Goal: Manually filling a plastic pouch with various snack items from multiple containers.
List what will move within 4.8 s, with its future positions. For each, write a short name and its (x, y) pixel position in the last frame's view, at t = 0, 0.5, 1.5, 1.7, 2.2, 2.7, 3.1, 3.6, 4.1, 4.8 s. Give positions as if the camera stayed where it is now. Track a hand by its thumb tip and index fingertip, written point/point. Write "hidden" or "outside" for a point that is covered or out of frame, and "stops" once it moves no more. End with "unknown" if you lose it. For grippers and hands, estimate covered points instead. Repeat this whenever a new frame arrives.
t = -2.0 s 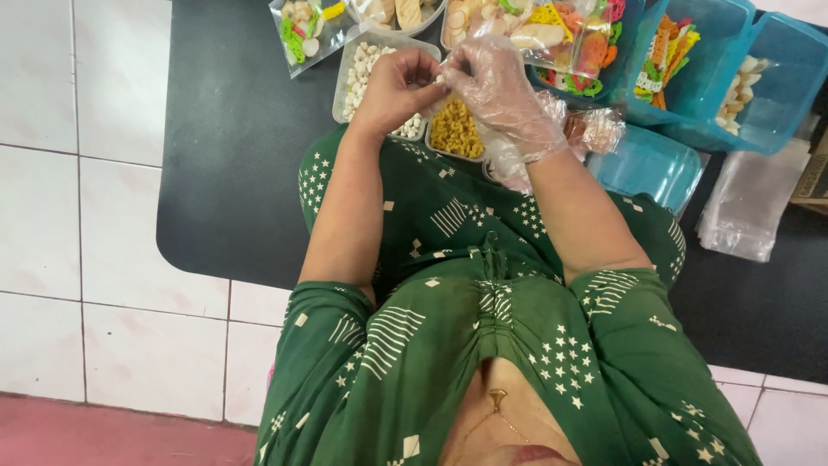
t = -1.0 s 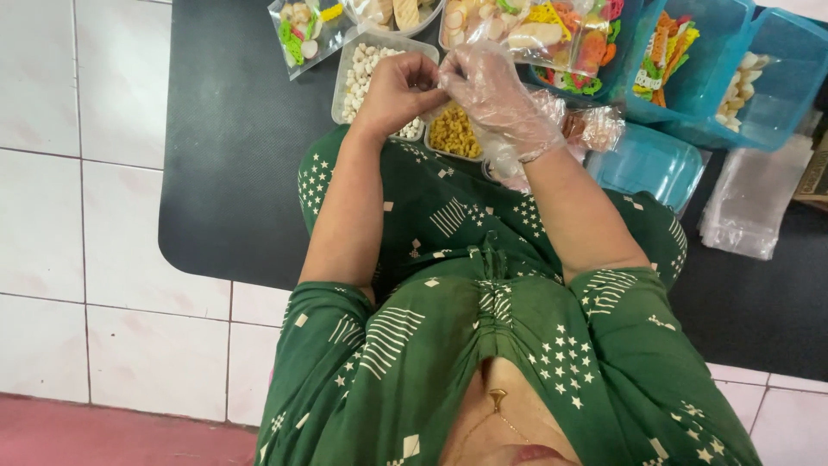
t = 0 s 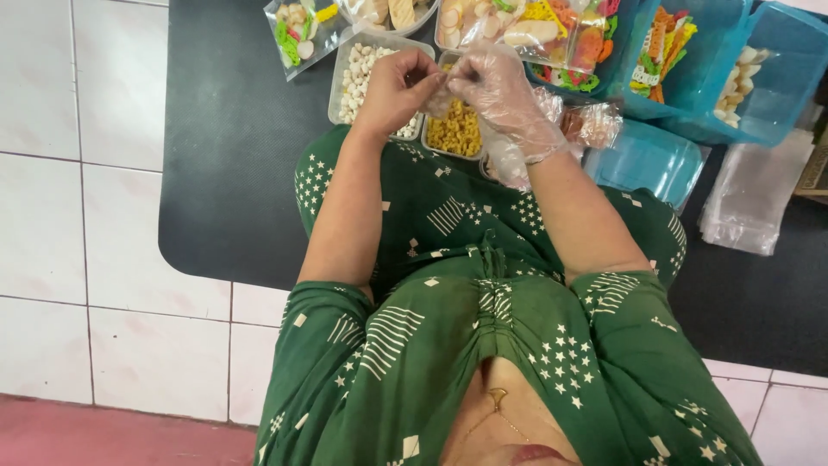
clear plastic snack pouch: (307, 28) (307, 28) (307, 28) outside outside (648, 132) (714, 201) (672, 221) (657, 215) (604, 200)
small packet of white ball snacks: (441, 100) (450, 110) (507, 150) (506, 153) (510, 151) (572, 151) (655, 204) (643, 204) (615, 205) (603, 164)
left hand: (439, 81)/(436, 85) (447, 85)/(440, 94) (293, 78)/outside (290, 77)/outside (277, 43)/outside (390, 107)/(362, 35) (486, 169)/(488, 111) (493, 198)/(502, 148) (486, 197)/(489, 147) (492, 209)/(492, 155)
right hand: (457, 88)/(464, 89) (465, 106)/(470, 105) (527, 151)/(529, 150) (524, 157)/(529, 152) (528, 156)/(534, 154) (592, 152)/(600, 155) (675, 202)/(714, 210) (667, 196)/(689, 207) (619, 195)/(637, 206) (632, 173)/(642, 175)

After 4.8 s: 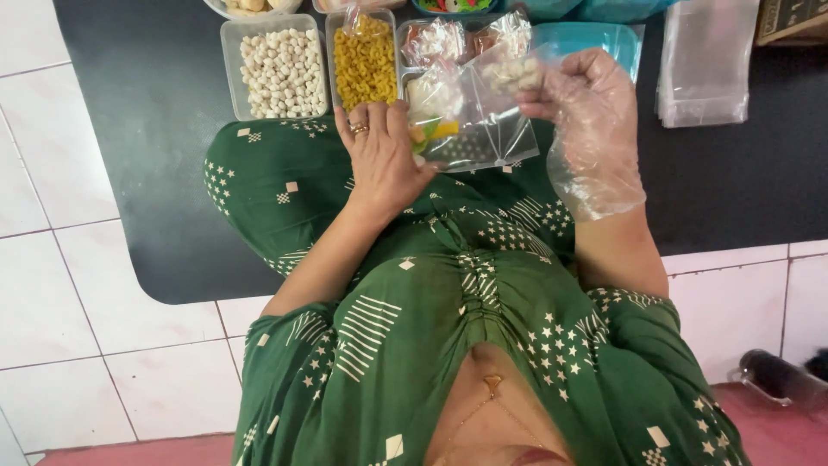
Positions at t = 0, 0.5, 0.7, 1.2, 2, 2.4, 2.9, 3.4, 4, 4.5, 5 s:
clear plastic snack pouch: (466, 116) (472, 117) (474, 121) (464, 137) (474, 135) (491, 125) (483, 118) (467, 96) (305, 19) outside outside
small packet of white ball snacks: (515, 75) (462, 135) (460, 138) (464, 138) (482, 129) (502, 144) (485, 144) (473, 122) (310, 7) outside outside
left hand: (432, 161)/(405, 105) (433, 156)/(417, 95) (437, 150)/(418, 96) (409, 131)/(386, 98) (425, 140)/(436, 100) (433, 141)/(449, 114) (420, 131)/(431, 103) (399, 116)/(414, 81) (228, 42)/(207, 4) (184, 35)/outside (181, 26)/outside
right hand: (549, 73)/(563, 72) (539, 100)/(508, 92) (549, 123)/(512, 96) (549, 93)/(512, 110) (539, 148)/(519, 125) (549, 155)/(533, 130) (533, 162)/(519, 136) (530, 142)/(519, 112) outside outside outside

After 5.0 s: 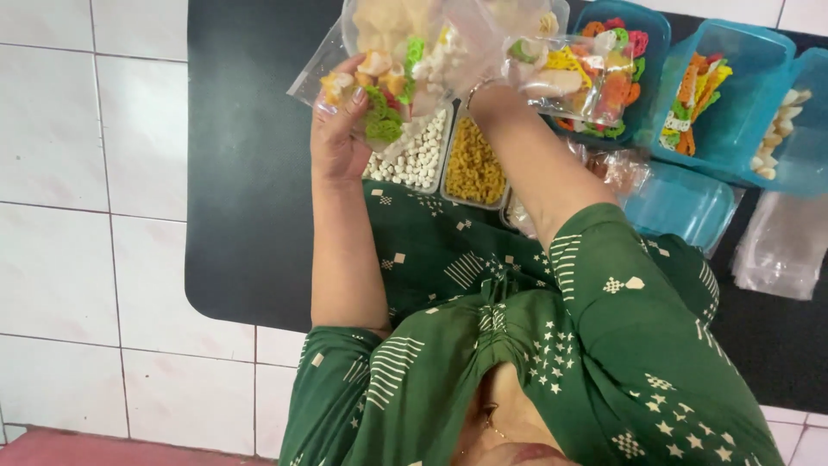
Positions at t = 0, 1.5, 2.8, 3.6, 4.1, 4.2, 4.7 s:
clear plastic snack pouch: (404, 71) (516, 151) (519, 162) (523, 164) stops
small packet of white ball snacks: (440, 62) (529, 166) (526, 182) (521, 183) (518, 185) (519, 190) (526, 187)
pale oval crackers: hidden (655, 155) (650, 161) (648, 165) (629, 182) (614, 183) (582, 155)
left hand: (365, 99)/(358, 59) (461, 161)/(470, 136) (465, 166)/(479, 145) (457, 168)/(468, 146) (455, 168)/(467, 146) (460, 172)/(471, 151) (471, 171)/(479, 152)
right hand: (422, 29)/(428, 6) (648, 164)/(671, 156) (663, 167)/(664, 153) (667, 171)/(662, 155) (626, 190)/(631, 172) (621, 187)/(615, 173) (605, 175)/(600, 135)

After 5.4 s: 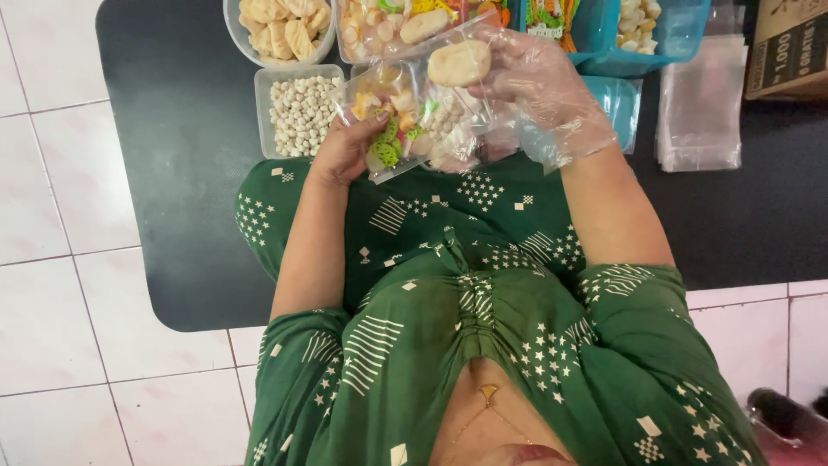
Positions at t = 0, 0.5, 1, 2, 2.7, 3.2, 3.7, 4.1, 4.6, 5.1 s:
small packet of white ball snacks: (441, 119) (443, 120) (441, 122) (442, 138) (444, 131) (445, 128) (444, 125) (444, 124) (445, 127) (444, 119)
pale oval crackers: (458, 63) (458, 76) (451, 76) (444, 104) (440, 97) (435, 93) (423, 90) (419, 91) (422, 92) (417, 84)
left hand: (382, 120)/(384, 99) (383, 121)/(386, 101) (383, 121)/(385, 102) (387, 129)/(392, 106) (386, 126)/(388, 102) (389, 127)/(393, 106) (389, 128)/(388, 105) stops
right hand: (495, 90)/(474, 38) (489, 99)/(487, 73) (487, 97)/(472, 55) (481, 107)/(472, 100) (494, 118)/(474, 95) (475, 118)/(456, 88) (474, 106)/(458, 89) (474, 102)/(456, 78) (472, 109)/(463, 98) (476, 112)/(461, 91)

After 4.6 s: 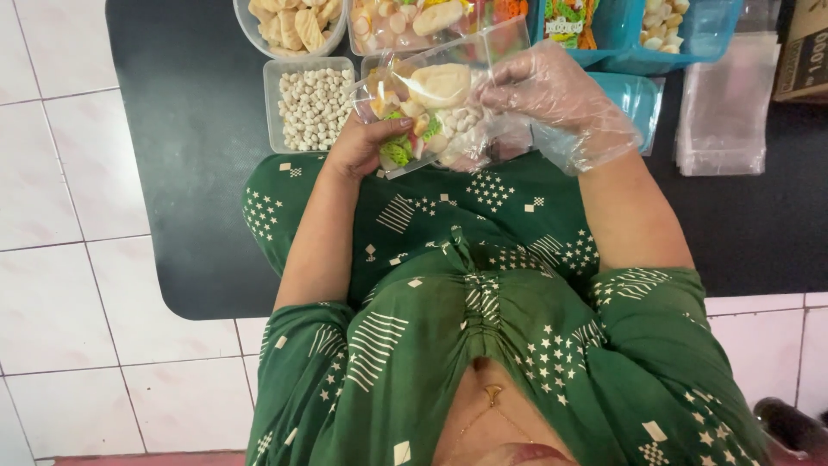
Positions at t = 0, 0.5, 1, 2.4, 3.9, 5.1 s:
clear plastic snack pouch: (440, 97) (439, 95) (434, 91) (401, 59) (366, 67) (398, 43)
small packet of white ball snacks: (461, 122) (460, 113) (454, 109) (417, 70) (390, 49) (413, 53)
pale oval crackers: (439, 85) (433, 77) (431, 73) (383, 33) hidden (378, 18)
left hand: (406, 127)/(407, 99) (404, 128)/(404, 97) (397, 120)/(397, 92) (359, 95)/(358, 72) (330, 80)/(328, 55) (352, 84)/(350, 56)
right hand: (489, 103)/(480, 92) (493, 107)/(478, 85) (494, 95)/(480, 77) (628, 8)/(621, 3) (421, 109)/(426, 87) (478, 87)/(459, 64)

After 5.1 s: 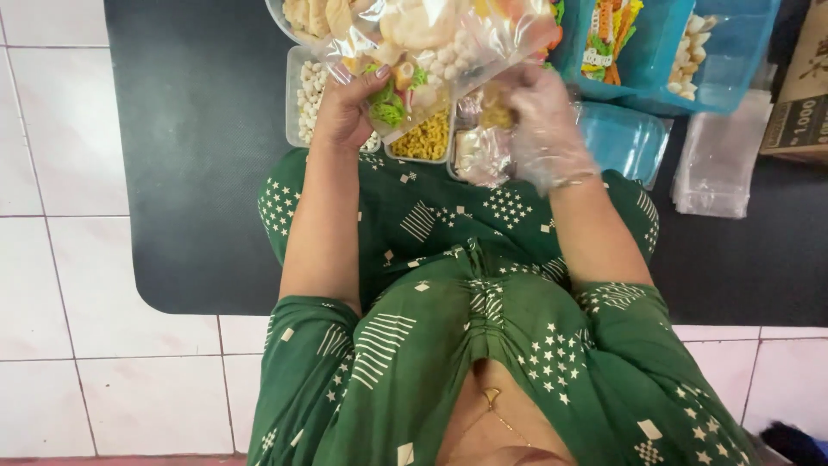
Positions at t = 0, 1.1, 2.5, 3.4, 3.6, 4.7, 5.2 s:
clear plastic snack pouch: (433, 45) (475, 103) (466, 100) (428, 40) (430, 40) (427, 44) (425, 48)
small packet of white ball snacks: (446, 58) (487, 133) (472, 130) (450, 27) (457, 40) stops
pale oval crackers: (418, 18) (471, 95) (460, 79) hidden hidden hidden hidden
small packet of yellow macaroni: (497, 106) (559, 87) (457, 102) (413, 16) (421, 16) (420, 21) (419, 25)
small clear seasoning sachet: hidden hidden hidden hidden hidden (559, 117) (566, 144)
left hand: (382, 79)/(382, 50) (429, 129)/(433, 92) (416, 113)/(420, 87) (376, 41)/(390, 25) (385, 51)/(399, 35) stops
right hand: (509, 101)/(492, 76) (579, 86)/(605, 46) (539, 94)/(534, 72) (493, 110)/(510, 89) (500, 107)/(509, 96) (586, 111)/(581, 100) (575, 132)/(572, 124)

